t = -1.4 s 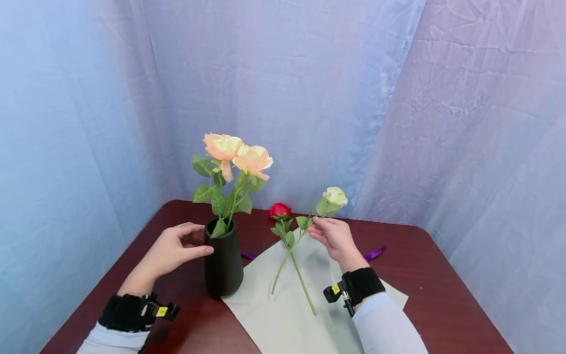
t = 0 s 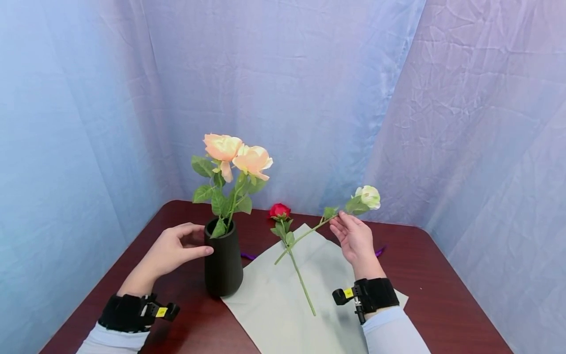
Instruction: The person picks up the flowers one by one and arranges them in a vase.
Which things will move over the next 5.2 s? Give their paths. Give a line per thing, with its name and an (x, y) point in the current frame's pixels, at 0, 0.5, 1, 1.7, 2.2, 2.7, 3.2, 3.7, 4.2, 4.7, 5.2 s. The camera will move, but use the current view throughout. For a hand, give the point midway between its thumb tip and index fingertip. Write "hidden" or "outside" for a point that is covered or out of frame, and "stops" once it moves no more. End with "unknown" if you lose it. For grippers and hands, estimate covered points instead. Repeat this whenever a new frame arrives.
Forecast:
pale green-white rose: (322, 223) (327, 219) (332, 211) (330, 202) (325, 199) (318, 196) (313, 193) (307, 192) (299, 191) (293, 193) (287, 193)
right hand: (340, 212) (347, 208) (353, 203) (352, 197) (348, 193) (342, 190) (336, 187) (329, 185) (322, 185) (315, 185) (307, 186)

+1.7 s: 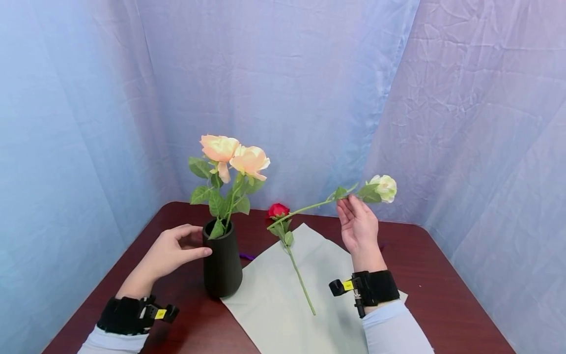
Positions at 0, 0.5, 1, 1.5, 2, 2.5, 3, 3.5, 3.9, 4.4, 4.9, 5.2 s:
pale green-white rose: (328, 202) (323, 198) (316, 195) (311, 192) (305, 191) (297, 191) (291, 193) (285, 193) (280, 194) (275, 195) (269, 197) (268, 198)
right hand: (350, 196) (346, 192) (339, 189) (334, 186) (327, 184) (320, 184) (312, 185) (305, 185) (298, 185) (290, 188) (283, 190) (280, 190)

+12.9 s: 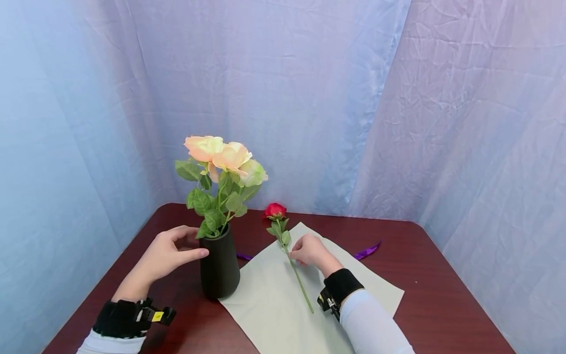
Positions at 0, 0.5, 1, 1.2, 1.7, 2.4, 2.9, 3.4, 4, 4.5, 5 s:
red rose: (287, 252) (287, 252) (288, 252) (288, 252) (290, 248) (292, 259) stops
right hand: (293, 256) (293, 262) (296, 262) (295, 261) (295, 255) (296, 269) (299, 270) (294, 251) (288, 248) (294, 244) (295, 246)

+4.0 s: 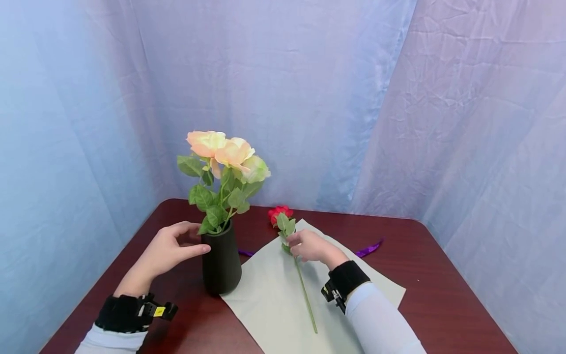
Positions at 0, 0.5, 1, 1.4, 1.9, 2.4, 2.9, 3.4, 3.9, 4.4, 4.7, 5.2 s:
red rose: (295, 259) (297, 258) (297, 257) (295, 259) (293, 260) (293, 258) (295, 253) (299, 237) (308, 226) (319, 219) (323, 217) (329, 216)
right hand: (290, 245) (296, 241) (296, 243) (293, 248) (291, 250) (292, 251) (293, 245) (300, 229) (311, 221) (324, 214) (328, 214) (335, 213)

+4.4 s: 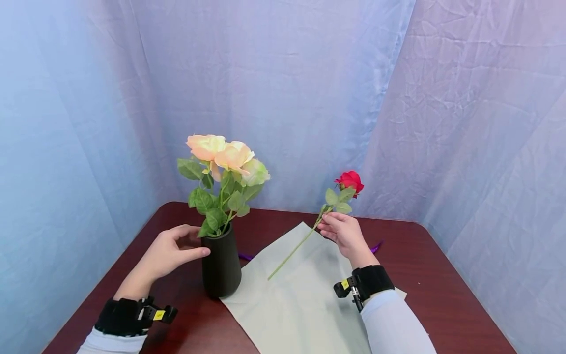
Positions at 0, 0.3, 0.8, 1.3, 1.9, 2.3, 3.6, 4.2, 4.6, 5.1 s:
red rose: (319, 221) (323, 219) (329, 218) (337, 215) (342, 211) (342, 210) (327, 201) (320, 196) (314, 195) (308, 192)
right hand: (324, 216) (328, 217) (335, 215) (343, 213) (349, 208) (349, 207) (339, 198) (330, 193) (325, 191) (318, 189)

